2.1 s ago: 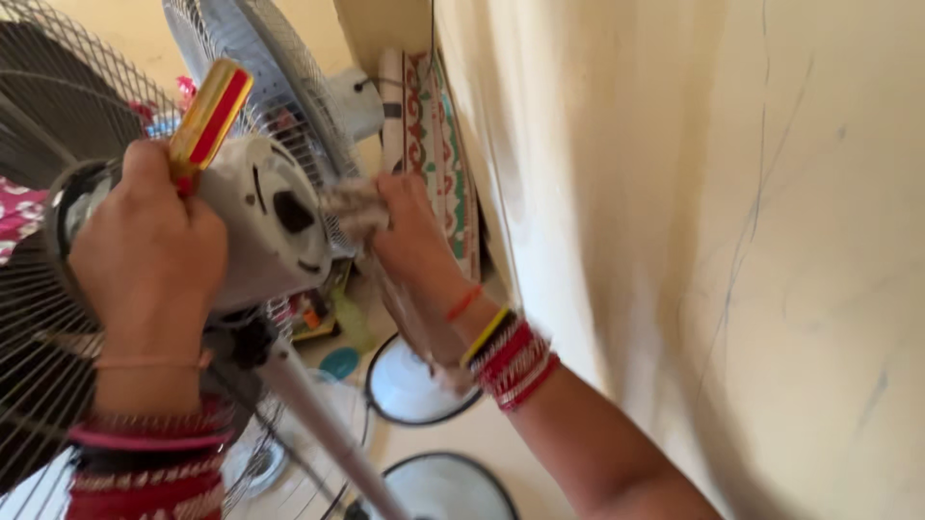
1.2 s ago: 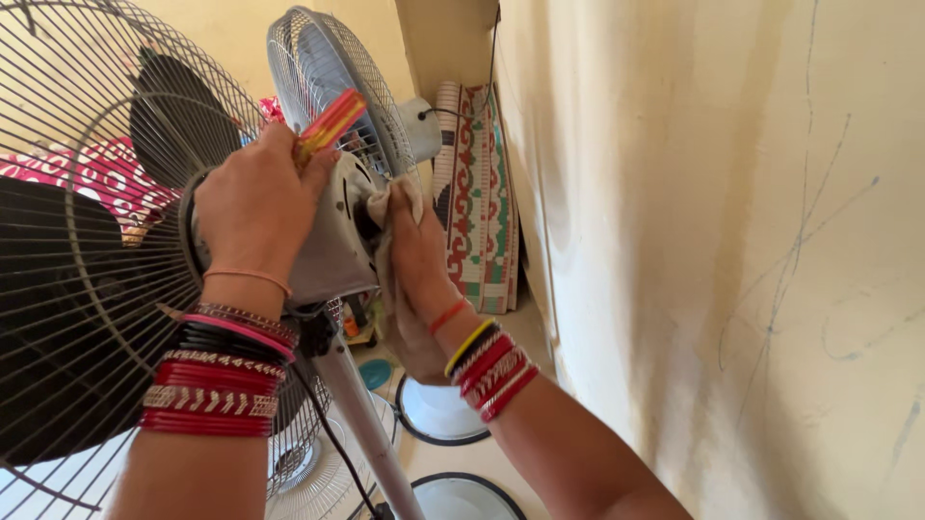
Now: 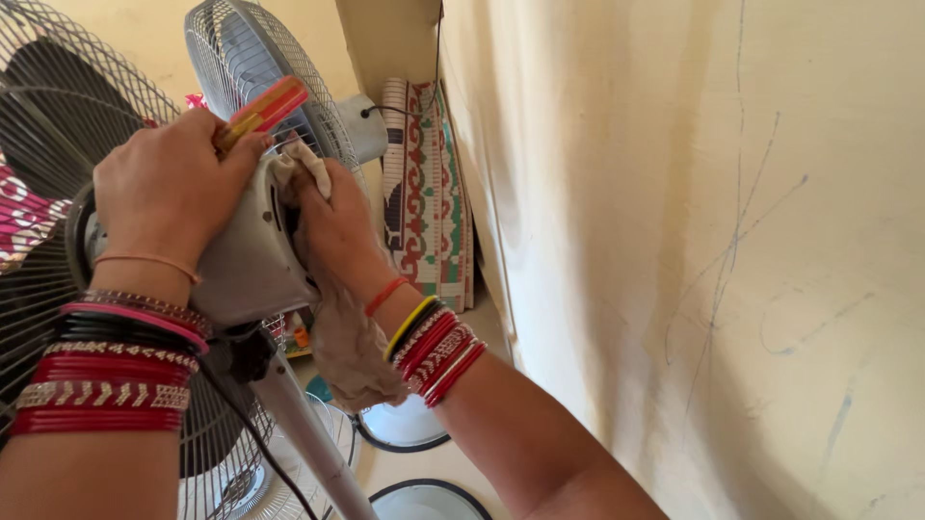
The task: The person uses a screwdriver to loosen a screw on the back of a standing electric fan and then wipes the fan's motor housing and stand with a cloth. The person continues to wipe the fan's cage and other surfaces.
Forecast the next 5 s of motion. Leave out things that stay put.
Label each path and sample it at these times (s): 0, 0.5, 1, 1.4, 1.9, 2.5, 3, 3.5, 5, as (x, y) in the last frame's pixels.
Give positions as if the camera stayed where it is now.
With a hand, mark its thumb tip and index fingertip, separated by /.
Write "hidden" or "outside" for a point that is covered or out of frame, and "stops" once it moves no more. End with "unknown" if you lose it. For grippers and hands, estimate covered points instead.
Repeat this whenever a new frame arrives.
beige cleaning cloth: (335, 296) (338, 299) (355, 326) (349, 299) (340, 328) (348, 333) (352, 335) (352, 315) (322, 279)
right hand: (303, 176)/(300, 183) (303, 175)/(297, 182) (322, 205)/(321, 219) (309, 272)/(301, 258) (320, 225)/(323, 219) (314, 265)/(312, 263) (307, 240)/(317, 213) (295, 222)/(320, 245) (303, 155)/(294, 163)

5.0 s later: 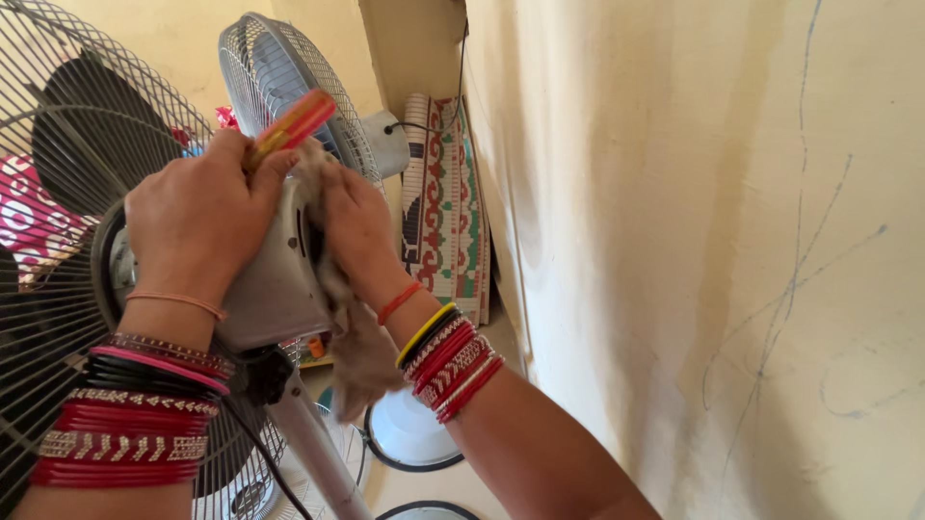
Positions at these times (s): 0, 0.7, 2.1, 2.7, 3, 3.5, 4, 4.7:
screwdriver with red and yellow handle: (291, 129) (287, 120) (279, 121) (271, 124) (276, 124) (275, 121) stops
beige cleaning cloth: (344, 296) (360, 321) (382, 362) (361, 256) (347, 349) (389, 332) (335, 247) (343, 277)
left hand: (285, 155)/(239, 170) (280, 144)/(237, 166) (272, 147)/(231, 169) (266, 147)/(221, 169) (270, 148)/(225, 169) (268, 148)/(223, 174) (264, 146)/(221, 172) (261, 153)/(218, 172)
right hand: (329, 170)/(319, 177) (327, 186)/(317, 189) (345, 282)/(346, 304) (397, 210)/(383, 206) (334, 324)/(354, 243) (395, 293)/(410, 291) (341, 255)/(346, 215) (340, 244)/(339, 233)

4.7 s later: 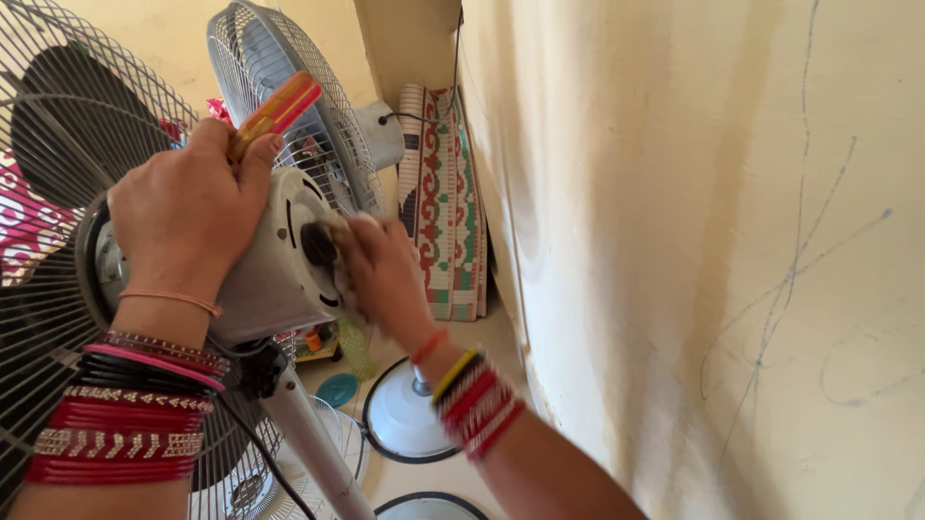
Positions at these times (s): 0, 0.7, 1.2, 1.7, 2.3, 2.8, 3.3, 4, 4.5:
screwdriver with red and yellow handle: (275, 116) (285, 117) (293, 118) (287, 117) (283, 114) (279, 116) (275, 115) (266, 254) (262, 259)
beige cleaning cloth: (345, 267) (328, 293) (330, 288) (296, 253) (301, 238) (302, 236) (376, 318) (239, 145) (172, 168)
left hand: (267, 143)/(225, 162) (276, 143)/(230, 159) (284, 142)/(238, 159) (282, 140)/(240, 163) (277, 141)/(239, 165) (273, 145)/(230, 167) (271, 139)/(236, 163) (261, 290)/(232, 278) (257, 290)/(236, 280)
right hand: (343, 234)/(342, 224) (325, 260)/(334, 244) (312, 288)/(335, 249) (292, 250)/(302, 215) (303, 222)/(306, 191) (286, 211)/(296, 180) (366, 246)/(356, 245) (237, 143)/(257, 140) (182, 179)/(189, 159)

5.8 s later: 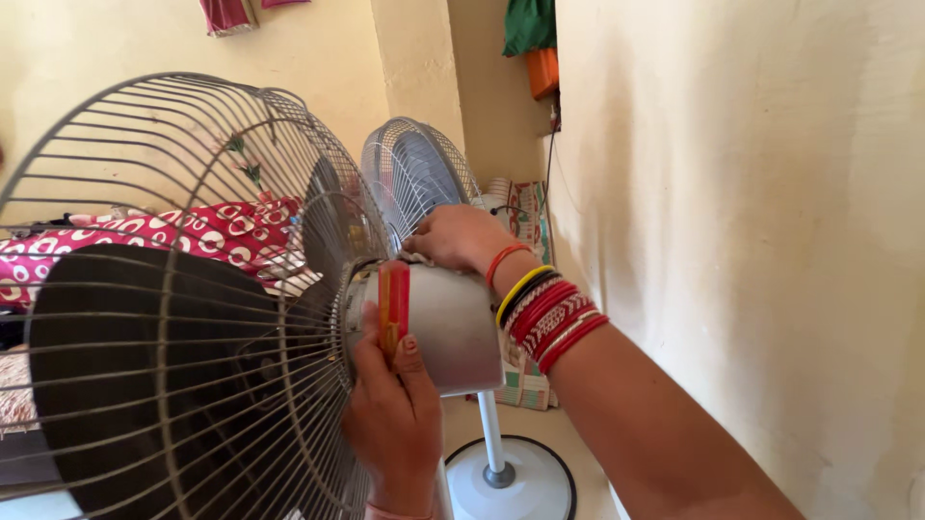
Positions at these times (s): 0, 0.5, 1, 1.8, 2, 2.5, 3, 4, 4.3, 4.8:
screwdriver with red and yellow handle: (393, 309) (400, 303) (410, 309) (404, 310) (389, 305) (413, 300) (557, 492) outside outside outside
beige cleaning cloth: (415, 257) (409, 242) (410, 244) (411, 244) (415, 232) (512, 338) outside outside outside outside
left hand: (405, 342)/(378, 322) (414, 332)/(383, 314) (418, 337)/(373, 304) (414, 338)/(360, 300) (400, 337)/(345, 297) (430, 338)/(396, 335) (564, 511)/outside outside outside outside
right hand: (408, 245)/(418, 250) (408, 260)/(410, 242) (401, 231)/(418, 232) (398, 230)/(421, 235) (400, 206)/(425, 233) (515, 259)/(513, 281) (565, 482)/(562, 494) outside outside outside

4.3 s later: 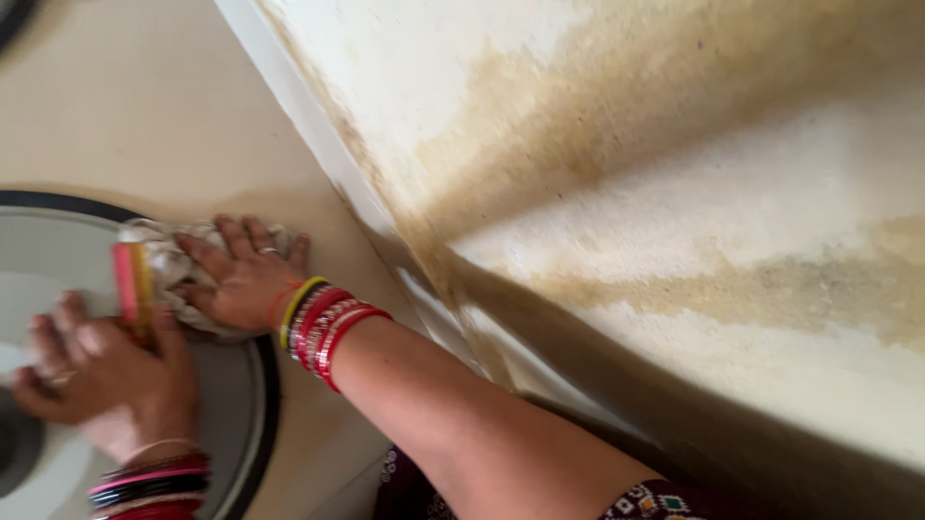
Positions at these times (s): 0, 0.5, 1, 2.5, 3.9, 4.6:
screwdriver with red and yellow handle: (136, 293) (184, 293) (210, 283) (232, 260) outside hidden
beige cleaning cloth: (185, 270) (226, 270) (248, 258) (263, 224) outside hidden
left hand: (165, 314)/(126, 340) (212, 314)/(149, 305) (232, 308)/(145, 280) (237, 274)/(187, 253) outside unknown
right hand: (179, 295)/(184, 234) (214, 289)/(211, 232) (240, 281)/(242, 223) (258, 255)/(271, 202) outside unknown

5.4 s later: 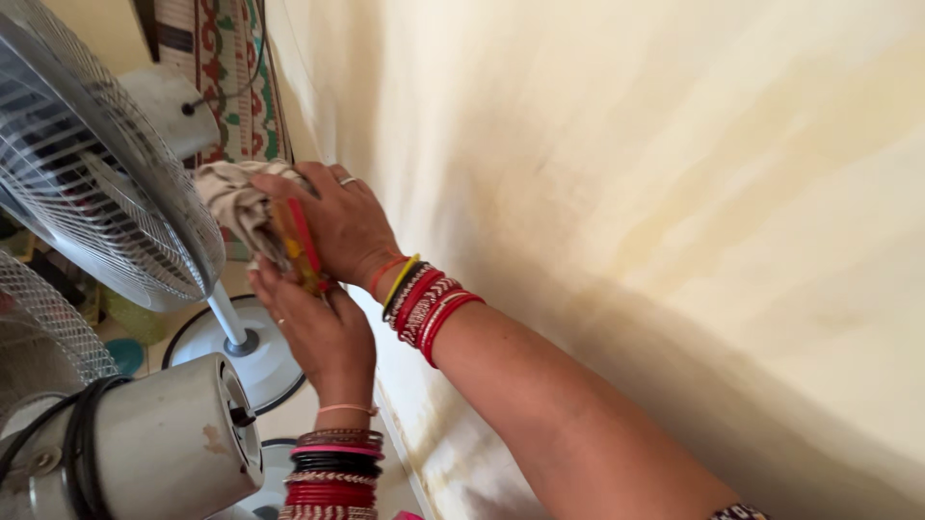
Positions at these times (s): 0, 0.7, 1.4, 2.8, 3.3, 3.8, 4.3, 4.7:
screwdriver with red and yellow handle: (299, 247) (211, 269) outside outside outside outside outside outside
beige cleaning cloth: (246, 205) (170, 249) (71, 325) (118, 396) (113, 401) (147, 399) (81, 406) (106, 396)
left hand: (331, 285)/(270, 258) (260, 333)/(205, 322) outside outside outside outside outside outside
right hand: (276, 231)/(258, 177) (218, 284)/(222, 209) (64, 301)/(100, 251) (122, 428)/(91, 382) (106, 417)/(83, 368) (118, 365)/(134, 352) (68, 449)/(48, 413) (79, 421)/(72, 384)

